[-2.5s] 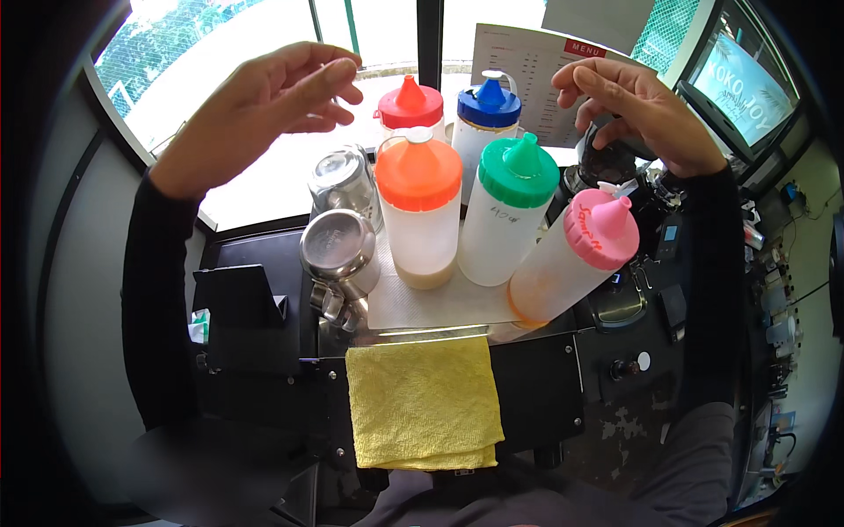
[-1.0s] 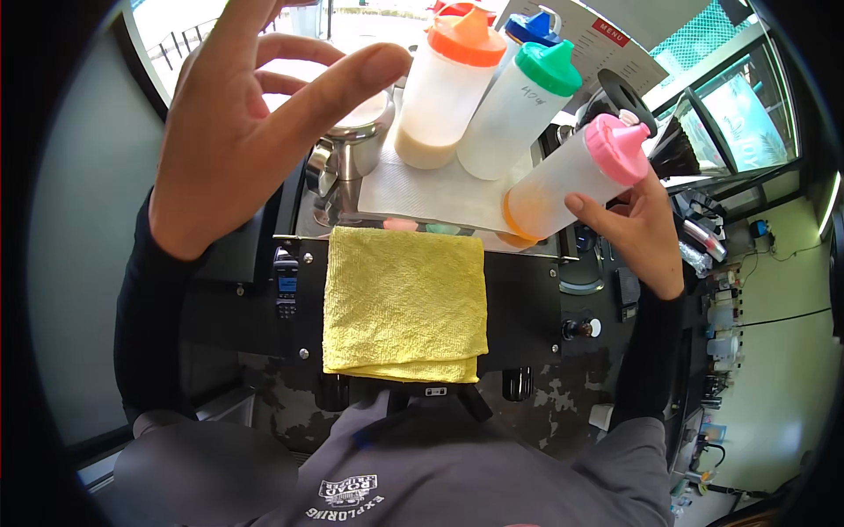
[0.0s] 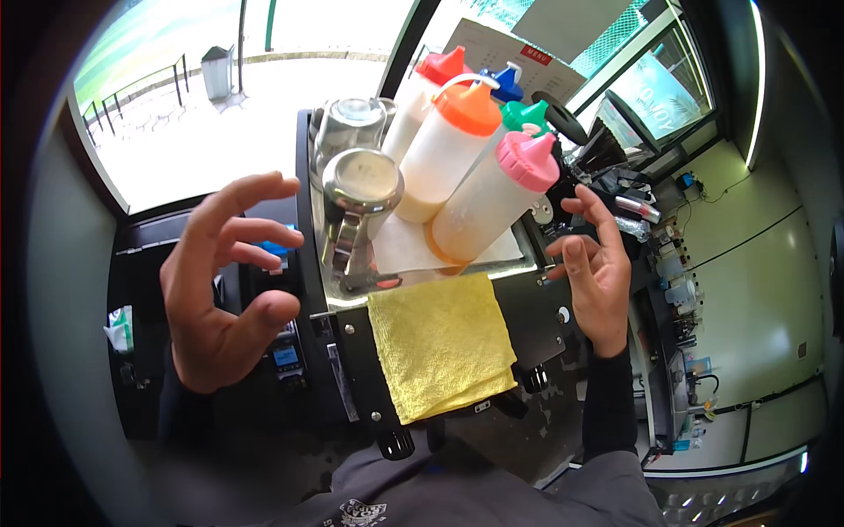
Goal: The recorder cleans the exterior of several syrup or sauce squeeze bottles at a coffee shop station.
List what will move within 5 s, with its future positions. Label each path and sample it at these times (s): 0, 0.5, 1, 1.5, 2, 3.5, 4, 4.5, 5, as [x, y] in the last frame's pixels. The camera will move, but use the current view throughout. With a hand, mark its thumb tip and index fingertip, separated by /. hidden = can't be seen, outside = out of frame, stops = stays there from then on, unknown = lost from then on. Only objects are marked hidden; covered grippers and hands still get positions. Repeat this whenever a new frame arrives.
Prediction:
pink-capped squeeze bottle: [491, 200] [487, 193] [479, 179] [484, 196] [489, 194] [531, 218] stops
left hand: [304, 314]/[257, 168] [515, 232]/[489, 123] [515, 182]/[477, 101] [515, 180]/[475, 124] [516, 180]/[474, 132] [543, 473]/[547, 436] [549, 479]/[558, 457] [618, 463]/[626, 448] [644, 422]/[646, 411]
right hand: [564, 236]/[577, 190] [537, 146]/[531, 123] [514, 123]/[499, 109] [533, 129]/[520, 110] [536, 140]/[521, 117] [546, 414]/[545, 394] [551, 467]/[551, 454] [614, 478]/[616, 471] [634, 447]/[635, 443]

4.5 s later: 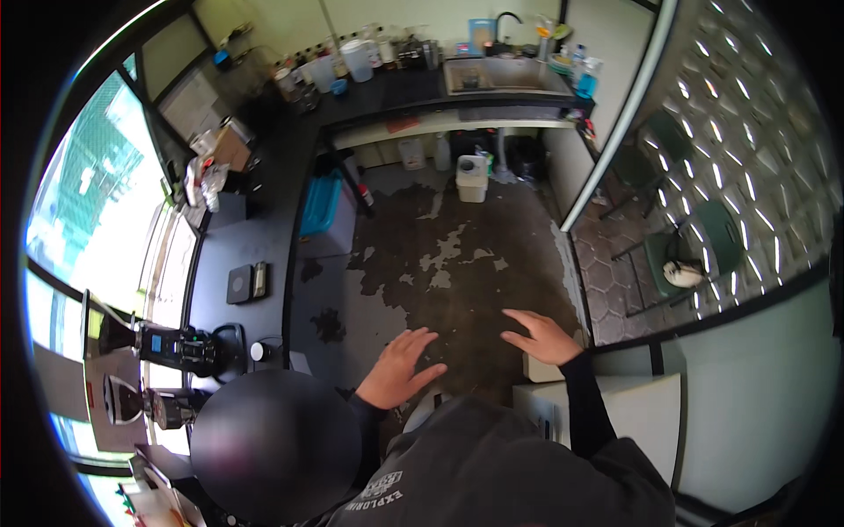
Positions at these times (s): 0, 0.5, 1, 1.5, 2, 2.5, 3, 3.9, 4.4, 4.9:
stack of white paper napkins: hidden hidden hidden hidden hidden hidden hidden [376, 175] [449, 279] [421, 363]
left hand: [442, 370]/[431, 334] [435, 243]/[430, 219] [411, 184]/[403, 174] [418, 139]/[403, 140] [385, 160]/[372, 165] [402, 188]/[390, 194] [412, 194]/[407, 198] [411, 185]/[400, 195] [461, 283]/[459, 305] [435, 390]/[426, 393]
right hand: [504, 338]/[507, 312] [497, 245]/[501, 226] [456, 172]/[456, 165] [436, 132]/[425, 132] [394, 140]/[389, 144] [388, 141]/[385, 139] [364, 104]/[363, 104] [386, 170]/[378, 167] [445, 259]/[440, 274] [402, 363]/[389, 393]

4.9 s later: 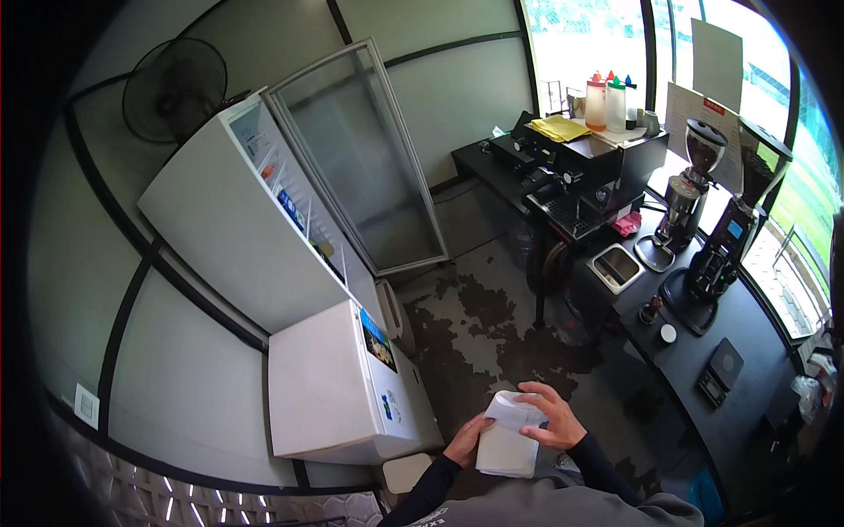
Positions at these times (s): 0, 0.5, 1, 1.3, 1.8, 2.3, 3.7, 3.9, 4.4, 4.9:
stack of white paper napkins: [510, 436] [453, 308] [396, 239] [383, 218] [367, 240] [374, 287] outside outside outside outside
single white paper napkin: hidden hidden hidden hidden hidden hidden hidden outside outside [745, 499]
glass refrigerator door: [363, 165] [363, 165] [363, 165] [363, 165] [349, 148] [273, 192] hidden hidden hidden hidden
left hand: [491, 418]/[501, 411] [434, 308]/[438, 303] [380, 240]/[383, 236] [366, 221]/[367, 219] [357, 244]/[354, 245] [374, 291]/[366, 303] [468, 526]/outside outside outside [752, 469]/[747, 477]
right hand: [521, 429]/[520, 397] [499, 213]/[489, 214] [437, 122]/[437, 128] [422, 119]/[426, 124] [405, 150]/[398, 144] [351, 205]/[344, 196] [460, 516]/outside outside outside outside

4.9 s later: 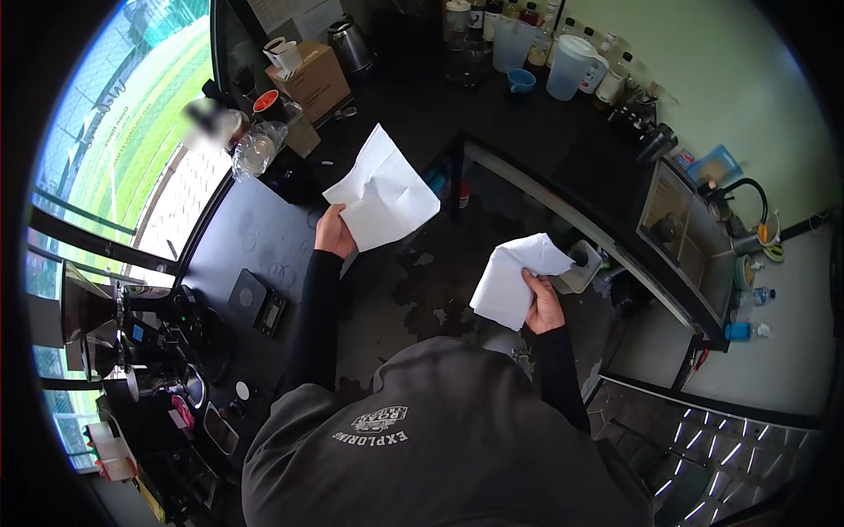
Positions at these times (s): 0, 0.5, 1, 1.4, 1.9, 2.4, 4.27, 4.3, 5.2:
stack of white paper napkins: [512, 279] [508, 206] [472, 224] [489, 252] [538, 154] [542, 123] hidden hidden hidden
single white paper napkin: [381, 192] [382, 164] [386, 162] hidden hidden hidden [656, 291] [662, 293] [716, 271]
left hand: [345, 202]/[358, 198] [353, 195]/[351, 201] [465, 227]/[456, 222] [472, 275]/[451, 269] [521, 341]/[518, 343] [517, 343]/[520, 347] [625, 243]/[636, 240] [633, 248]/[644, 246] [719, 255]/[706, 256]
right hand: [526, 271]/[523, 258] [519, 196]/[513, 189] [483, 197]/[470, 194] [496, 251]/[496, 248] [542, 163]/[550, 155] [546, 132]/[548, 125] [678, 294]/[678, 293] [684, 296]/[686, 297] [751, 265]/[742, 250]

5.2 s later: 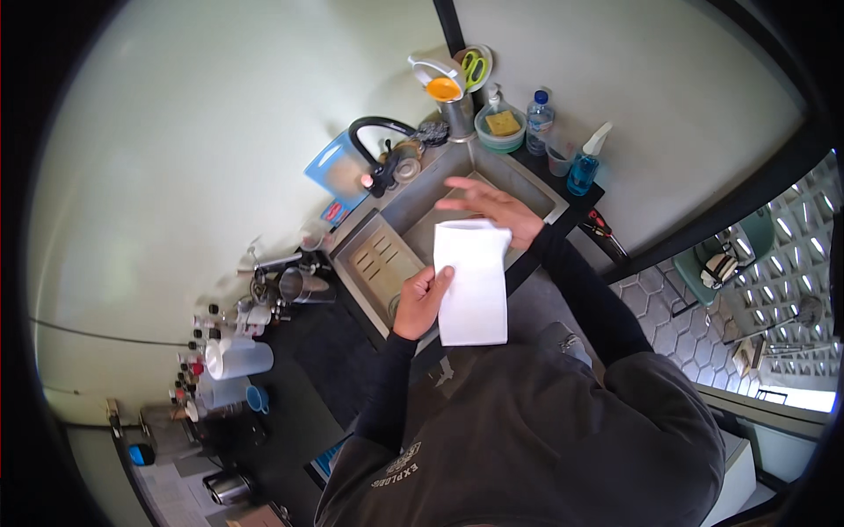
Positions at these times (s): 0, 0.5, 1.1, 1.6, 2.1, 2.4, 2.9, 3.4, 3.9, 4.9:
single white paper napkin: [472, 282] [489, 252] [497, 244] [467, 233] [477, 226] [457, 214] [455, 238] [432, 253] [432, 251] [508, 190]
left hand: [450, 272]/[449, 288] [463, 252]/[463, 237] [476, 258]/[471, 234] [458, 230]/[447, 228] [466, 238]/[460, 219] [461, 221]/[446, 214] [450, 235]/[451, 235] [428, 251]/[430, 249] [427, 248]/[431, 247] [461, 190]/[460, 190]
right hand: [478, 199]/[452, 205] [490, 240]/[478, 231] [488, 233]/[500, 227] [469, 217]/[454, 216] [486, 214]/[487, 219] [464, 187]/[454, 190] [406, 168]/[391, 153] [479, 222]/[473, 229] [420, 182]/[428, 199] [499, 180]/[493, 190]

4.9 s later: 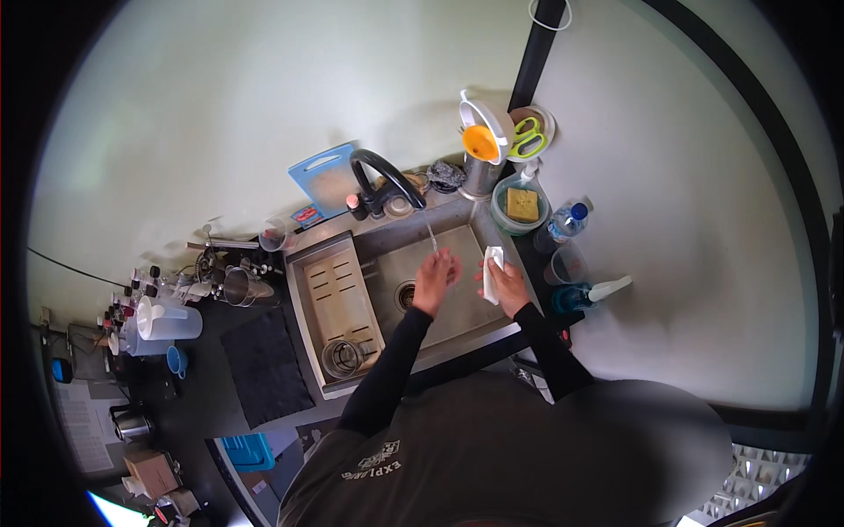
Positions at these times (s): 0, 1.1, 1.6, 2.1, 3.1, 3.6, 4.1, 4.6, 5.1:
single white paper napkin: [493, 274] [455, 289] [395, 297] [416, 328] [465, 254] [447, 296] [445, 303] [475, 268] hidden
left hand: [447, 255]/[446, 250] [455, 339]/[443, 307] [380, 291]/[397, 277] [413, 322]/[421, 315] [439, 280]/[434, 260] [443, 303]/[439, 303] [435, 303]/[436, 292] [436, 290]/[432, 276] [511, 272]/[495, 275]
right hand: [489, 260]/[478, 265] [461, 266]/[438, 273] [436, 271]/[425, 273] [426, 189]/[421, 195] [484, 249]/[478, 244] [445, 292]/[446, 283] [445, 297]/[441, 286] [483, 271]/[477, 263] [459, 250]/[455, 237]

